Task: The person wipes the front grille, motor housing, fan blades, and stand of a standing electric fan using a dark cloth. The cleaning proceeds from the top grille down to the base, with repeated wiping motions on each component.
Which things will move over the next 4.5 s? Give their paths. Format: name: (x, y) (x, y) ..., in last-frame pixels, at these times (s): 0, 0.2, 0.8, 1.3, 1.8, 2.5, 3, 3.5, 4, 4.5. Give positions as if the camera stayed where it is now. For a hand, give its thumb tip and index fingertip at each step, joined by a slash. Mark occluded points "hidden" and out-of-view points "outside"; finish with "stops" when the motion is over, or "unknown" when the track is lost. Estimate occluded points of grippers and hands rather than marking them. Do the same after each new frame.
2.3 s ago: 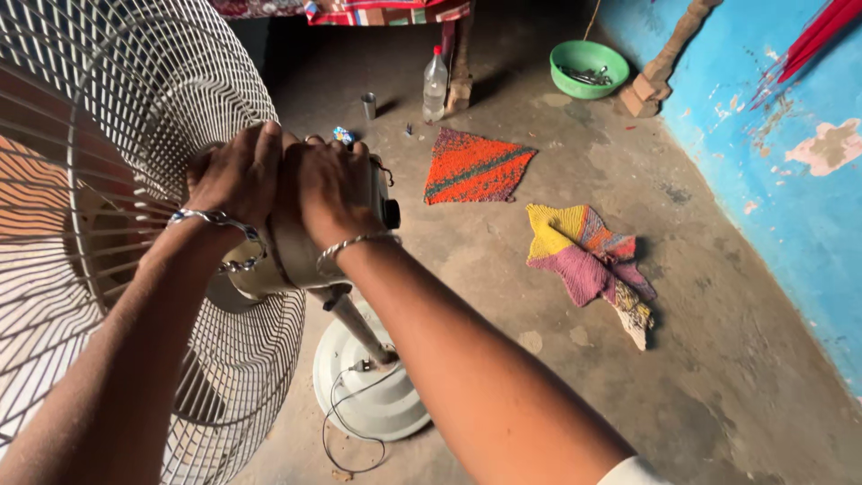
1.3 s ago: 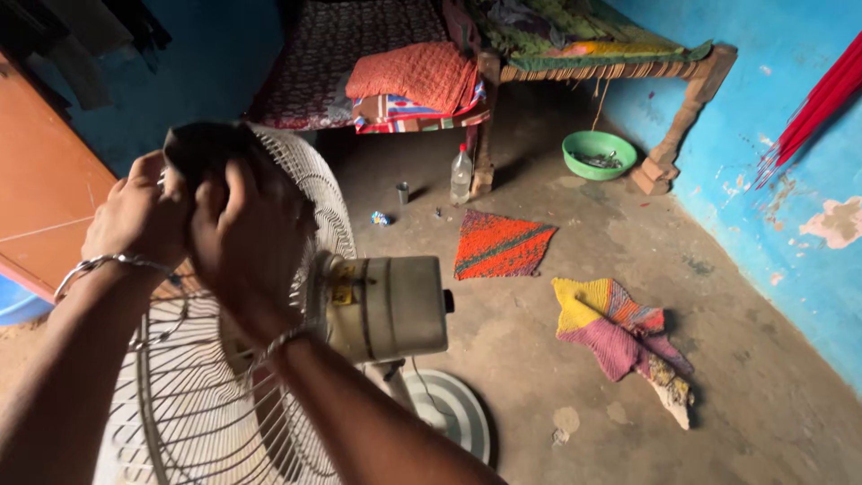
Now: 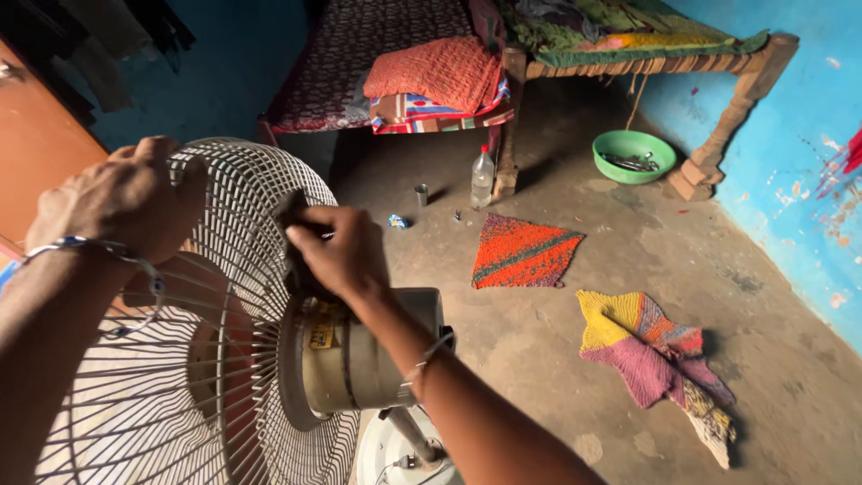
dark cloth: (299, 242) (248, 129) (305, 190) (300, 185) (240, 155) (319, 180) (316, 250) (313, 198) (241, 135) (184, 162)
standing electric fan: (294, 357) (300, 353) (301, 349) (303, 357) (303, 353) (303, 356) (305, 358) (324, 357) (312, 363) (295, 366)
left hand: (200, 162)/(165, 156) (210, 162)/(174, 162) (219, 169)/(179, 148) (216, 173)/(179, 155) (219, 175)/(180, 167) (215, 178)/(180, 167) (233, 169)/(220, 141) (269, 210)/(263, 170) (153, 185)/(140, 169) (82, 160)/(96, 159)
right hand: (294, 223)/(296, 210) (240, 160)/(246, 142) (325, 150)/(330, 140) (275, 232)/(283, 192) (248, 153)/(267, 147) (324, 182)/(327, 158) (331, 254)/(322, 221) (320, 222)/(327, 184) (203, 196)/(192, 175) (197, 191)/(189, 162)

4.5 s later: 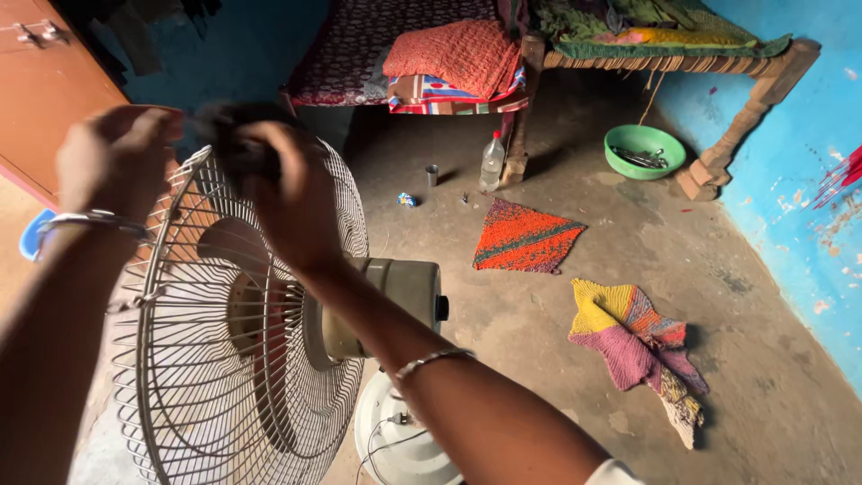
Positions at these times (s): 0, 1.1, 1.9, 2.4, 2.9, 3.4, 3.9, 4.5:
dark cloth: (242, 141) (268, 220) (296, 276) (268, 285) (203, 261) (187, 258) (204, 273) (322, 311)
standing electric fan: (312, 313) (296, 333) (260, 326) (256, 322) (233, 358) (248, 371) (303, 362) (300, 327)
left hand: (161, 131)/(169, 130) (143, 214)/(151, 208) (141, 265)/(125, 224) (127, 275)/(123, 242) (124, 279)/(116, 240) (126, 277)/(122, 236) (119, 275)/(132, 240) (111, 278)/(131, 244)
right hand: (251, 165)/(245, 141) (261, 241)/(271, 218) (265, 270)/(284, 263) (262, 278)/(265, 259) (194, 309)/(198, 274) (180, 297)/(166, 267) (218, 283)/(208, 259) (309, 301)/(305, 282)

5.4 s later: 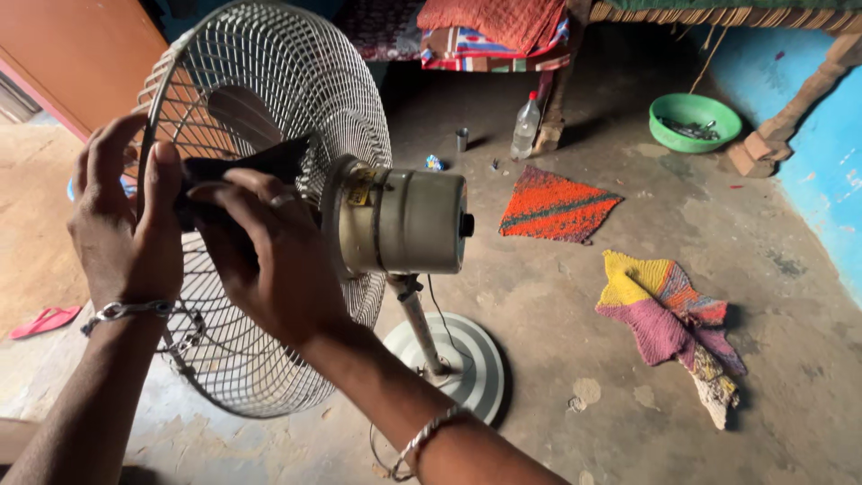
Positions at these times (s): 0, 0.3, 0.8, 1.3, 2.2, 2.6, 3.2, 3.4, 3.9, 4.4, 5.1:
dark cloth: (242, 172) (229, 193) (215, 203) (259, 196) (189, 207) (225, 206) (206, 228) (259, 202) (226, 200) (202, 229) (194, 245)
standing electric fan: (330, 216) (335, 219) (334, 218) (332, 225) (327, 222) (332, 215) (325, 234) (327, 211) (321, 218) (327, 210) (318, 223)
left hand: (163, 144)/(137, 118) (159, 150)/(128, 120) (132, 153)/(139, 129) (125, 160)/(142, 133) (112, 154)/(134, 128) (111, 153)/(131, 127) (65, 179)/(128, 138) (108, 187)/(129, 154) (103, 191)/(122, 152) (106, 191)/(120, 154) (88, 205)/(109, 164)
right hand: (214, 225)/(211, 198) (236, 220)/(234, 201) (220, 206)/(193, 174) (189, 224)/(174, 209) (219, 213)/(177, 179) (261, 219)/(234, 182) (222, 290)/(181, 257) (270, 260)/(256, 233) (211, 260)/(207, 234) (212, 248)/(206, 207) (198, 262)/(194, 218)

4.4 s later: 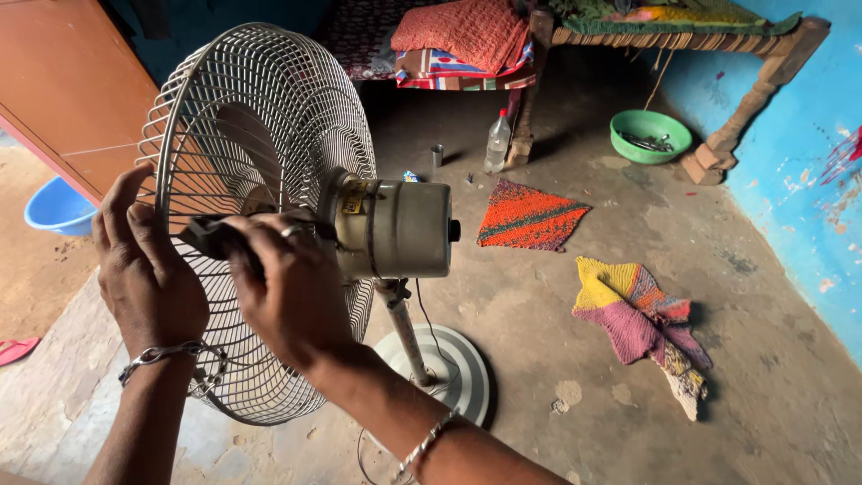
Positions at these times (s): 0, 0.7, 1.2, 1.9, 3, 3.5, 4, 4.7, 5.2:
dark cloth: (222, 236) (210, 252) (256, 256) (237, 246) (247, 268) (200, 160) (258, 188) (237, 141) (252, 178)
standing electric fan: (329, 221) (321, 232) (313, 231) (317, 231) (313, 228) (327, 225) (305, 246) (303, 251) (308, 246)
left hand: (133, 203)/(143, 170) (119, 215)/(135, 179) (113, 210)/(123, 174) (117, 220)/(120, 176) (155, 230)/(134, 181) (157, 184)/(123, 160) (188, 187)/(186, 158) (169, 178)/(148, 129) (195, 153)/(178, 118)
right hand: (231, 253)/(226, 216) (213, 267)/(210, 228) (262, 284)/(254, 243) (198, 305)/(172, 271) (255, 281)/(236, 236) (225, 207)/(213, 155) (261, 196)/(257, 179) (241, 141)/(227, 117) (256, 171)/(254, 148)

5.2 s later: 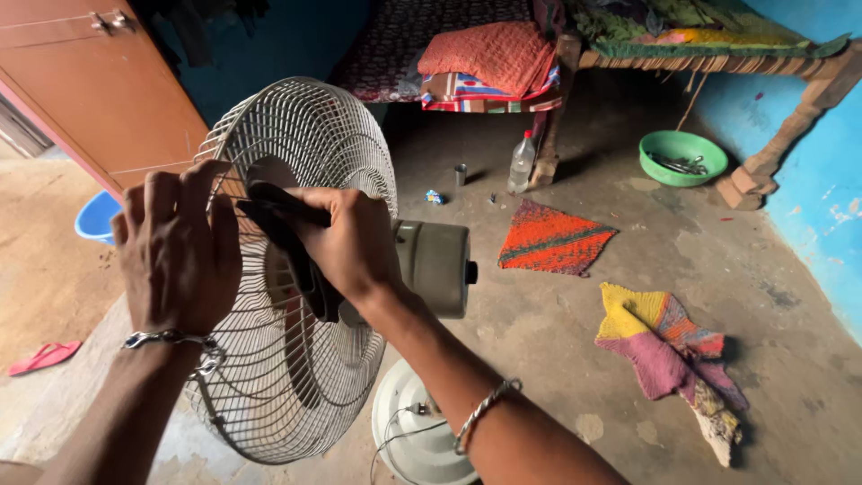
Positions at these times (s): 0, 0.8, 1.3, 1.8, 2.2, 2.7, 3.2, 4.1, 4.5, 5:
dark cloth: (285, 229) (261, 189) (300, 208) (344, 269) (286, 160) (330, 163) (323, 231) (330, 217) (226, 147) (231, 149)
left hand: (233, 207)/(218, 174) (222, 180)/(212, 148) (223, 175)/(224, 145) (224, 170)/(222, 161) (250, 138)/(252, 132) (251, 149)/(256, 144) (256, 149)/(253, 148) (245, 146)/(243, 142) (250, 167)/(231, 151) (244, 163)/(238, 160)
right hand: (289, 223)/(288, 199) (282, 187)/(276, 152) (317, 184)/(340, 168) (346, 264)/(349, 235) (281, 178)/(278, 151) (351, 173)/(327, 128) (309, 240)/(318, 211) (326, 213)/(330, 194) (222, 120)/(242, 123) (213, 122)/(216, 127)

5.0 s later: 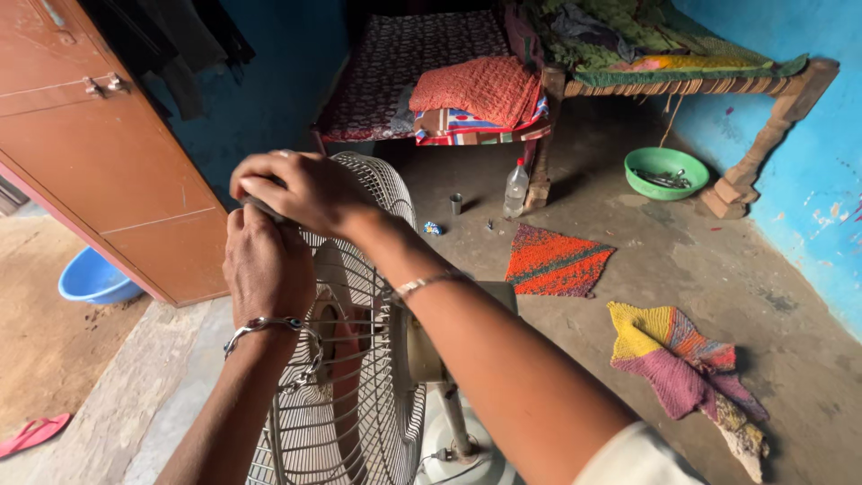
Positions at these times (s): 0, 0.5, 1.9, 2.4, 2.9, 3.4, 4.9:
dark cloth: (267, 205) (273, 239) hidden hidden (244, 280) (228, 261) (181, 418)
standing electric fan: (388, 334) (361, 332) (361, 346) (376, 356) (389, 331) (377, 316) (353, 367)
left hand: (283, 218)/(274, 215) (206, 225)/(187, 219) (177, 351)/(176, 339) (172, 347)/(173, 332) (221, 224)/(146, 206) (198, 221)/(186, 230) (106, 432)/(112, 400)
right hand: (251, 180)/(250, 183) (252, 245)/(236, 222) (155, 321)/(150, 317) (174, 313)/(167, 301) (116, 186)/(99, 199) (167, 158)/(198, 200) (83, 272)/(128, 275)

